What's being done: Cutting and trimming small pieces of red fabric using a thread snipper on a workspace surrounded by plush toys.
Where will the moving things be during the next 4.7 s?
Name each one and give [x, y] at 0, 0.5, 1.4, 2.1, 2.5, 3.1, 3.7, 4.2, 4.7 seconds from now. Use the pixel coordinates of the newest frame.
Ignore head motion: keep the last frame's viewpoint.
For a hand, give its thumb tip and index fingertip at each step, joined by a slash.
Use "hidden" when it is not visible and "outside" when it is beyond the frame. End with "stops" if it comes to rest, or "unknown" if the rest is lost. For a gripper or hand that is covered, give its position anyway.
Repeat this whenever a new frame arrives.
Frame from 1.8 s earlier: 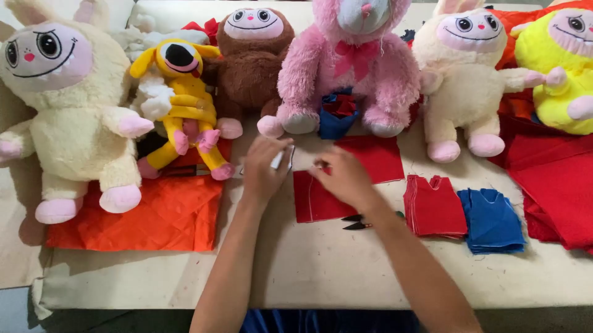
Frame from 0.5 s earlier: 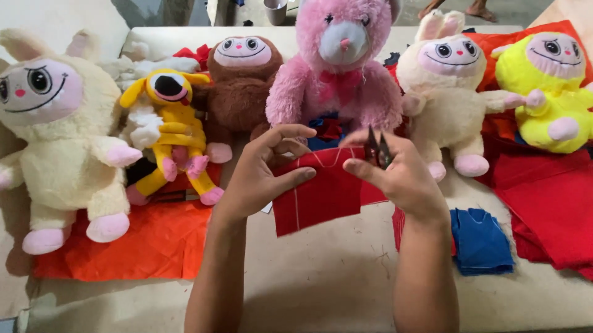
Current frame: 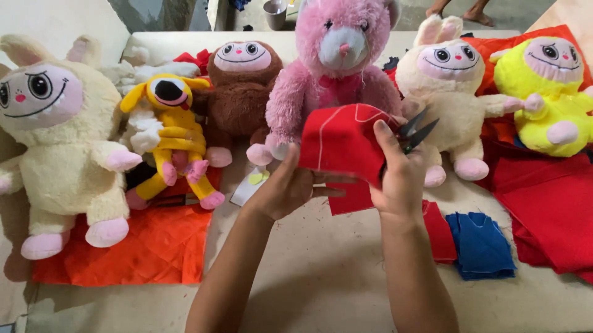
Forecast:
red fabric piece with chalk outline: [343, 143] [327, 174] [326, 159] [321, 210] [307, 201] [301, 203] [297, 204] stops
thread snipper: [412, 135] [387, 145] [384, 146] [369, 164] [364, 163] [343, 172] [336, 172] [335, 171] [343, 168]
left hand: [290, 140]/[351, 154] [325, 174]/[319, 155] [289, 148]/[289, 129] [323, 182]/[340, 168] [306, 168]/[327, 154] [319, 178]/[326, 155] [318, 183]/[324, 153] [313, 179]/[316, 145] [315, 180]/[319, 147]
right hand: [375, 120]/[378, 120] [344, 148]/[349, 144] [344, 155]/[351, 147] [333, 177]/[331, 171] [353, 170]/[342, 155] [345, 166]/[331, 172] [337, 166]/[325, 176] [339, 158]/[326, 172] [327, 155]/[319, 167]

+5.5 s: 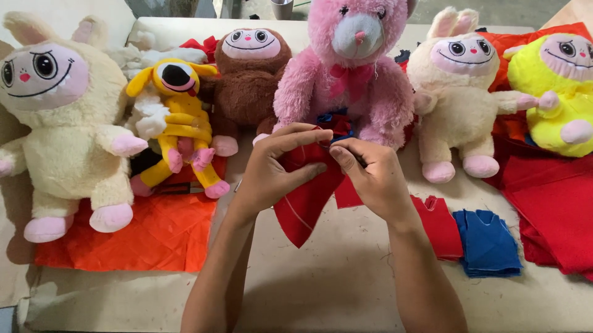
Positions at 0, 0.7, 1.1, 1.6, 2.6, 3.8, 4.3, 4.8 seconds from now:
red fabric piece with chalk outline: [307, 190] [306, 190] [306, 191] [308, 191] [310, 197] [318, 196] [319, 191] [320, 191]
thread snipper: [334, 148] [330, 142] [327, 144] hidden hidden [381, 134] [393, 150] [366, 154]
left hand: [325, 166]/[330, 131] [329, 165]/[330, 123] [328, 165]/[325, 117] [334, 172]/[334, 120] [334, 177]/[334, 117] [332, 169]/[347, 144] [330, 166]/[339, 124] [331, 166]/[334, 119]
right hand: [335, 141]/[323, 153] [336, 142]/[323, 156] [334, 146]/[320, 162] [341, 145]/[330, 163] [334, 147]/[339, 176] [351, 145]/[349, 138] [406, 130]/[370, 151] [359, 149]/[360, 185]

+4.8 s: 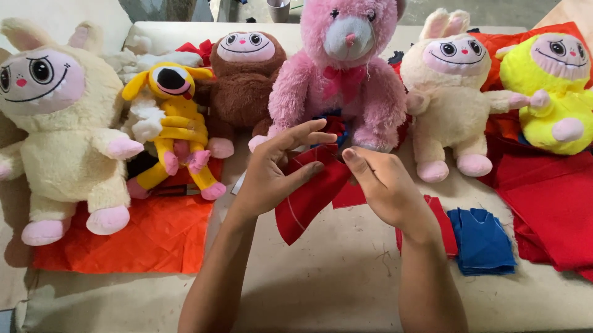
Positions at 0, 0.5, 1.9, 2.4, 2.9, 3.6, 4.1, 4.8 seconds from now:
red fabric piece with chalk outline: [311, 191] [308, 195] [307, 194] [310, 195] [308, 187] [279, 175] [313, 172] [329, 153]
thread snipper: [357, 154] [330, 159] [329, 158] [341, 149] [357, 138] [379, 129] [350, 141] [383, 135]
small red fabric scrap: hidden hidden hidden hidden hidden [353, 123] [333, 122] hidden
left hand: [323, 166]/[324, 119] [319, 170]/[318, 113] [313, 171]/[312, 117] [315, 171]/[318, 122] [310, 159]/[313, 117] [277, 144]/[281, 107] [306, 144]/[310, 112] [303, 144]/[304, 139]
right hand: [350, 149]/[352, 185] [335, 143]/[331, 189] [344, 150]/[323, 177] [343, 149]/[324, 174] [347, 137]/[333, 144] [364, 122]/[363, 121] [332, 155]/[333, 158] [355, 149]/[362, 144]

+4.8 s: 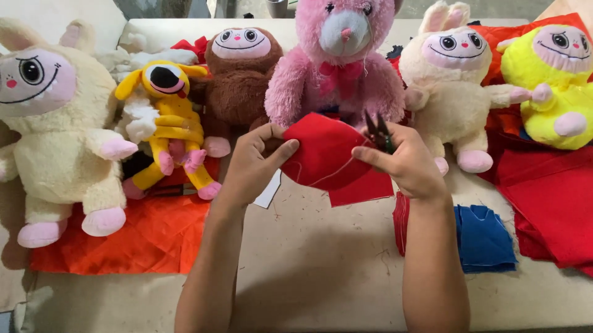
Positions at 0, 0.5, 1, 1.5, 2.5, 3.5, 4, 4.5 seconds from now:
red fabric piece with chalk outline: [324, 153] [327, 171] [327, 142] [306, 136] [325, 179] [317, 138] [296, 126] [307, 125]
thread snipper: [379, 133] [371, 139] [386, 118] [372, 119] [358, 155] [359, 134] hidden hidden
left hand: [298, 143]/[299, 138] [314, 154]/[318, 146] [293, 144]/[277, 87] [282, 138]/[303, 124] [321, 165]/[319, 151] [310, 138]/[309, 118] [303, 145]/[285, 100] [313, 162]/[293, 104]
right hand: [350, 149]/[358, 143] [345, 151]/[345, 149] [355, 123]/[356, 122] [365, 117]/[347, 124] [332, 171]/[332, 167] [329, 136]/[337, 143] [334, 141]/[325, 178] [320, 146]/[321, 186]

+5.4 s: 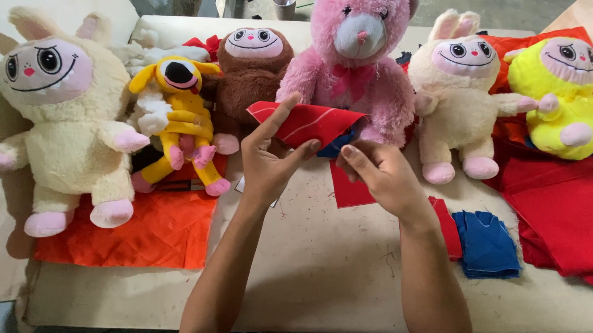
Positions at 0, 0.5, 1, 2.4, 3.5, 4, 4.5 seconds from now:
red fabric piece with chalk outline: [310, 124] [318, 121] [296, 120] [305, 119] [361, 133] [342, 136] [320, 107]
thread snipper: hidden hidden hidden hidden [417, 122] [404, 124] [338, 160]
left hand: [319, 145]/[292, 95] [326, 151]/[301, 93] [306, 133]/[269, 87] [325, 146]/[285, 91] [330, 156]/[329, 106] [322, 148]/[320, 113] [310, 142]/[291, 93]
right hand: [344, 142]/[340, 176] [340, 142]/[342, 178] [348, 144]/[348, 178] [358, 132]/[340, 160] [381, 123]/[394, 131] [376, 125]/[394, 108] [348, 142]/[344, 185]

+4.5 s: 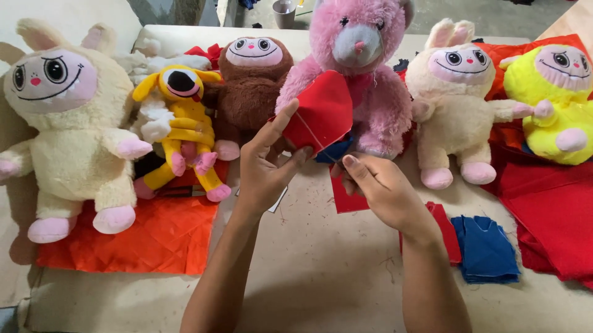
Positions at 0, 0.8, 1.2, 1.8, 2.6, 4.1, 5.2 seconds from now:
red fabric piece with chalk outline: [320, 116] [327, 120] [325, 117] [329, 118] [334, 119] [344, 121] [386, 130]
thread snipper: [337, 166] [334, 157] [335, 156] [333, 159] hidden hidden [441, 126]
left hand: [310, 149]/[291, 102] [323, 155]/[301, 105] [319, 155]/[295, 104] [323, 160]/[302, 108] [328, 163]/[307, 107] [338, 170]/[313, 110] [350, 176]/[321, 110]
right hand: [348, 149]/[344, 191] [345, 147]/[339, 186] [344, 148]/[340, 186] [344, 147]/[343, 186] [342, 147]/[340, 180] [348, 148]/[342, 174] [394, 133]/[410, 141]

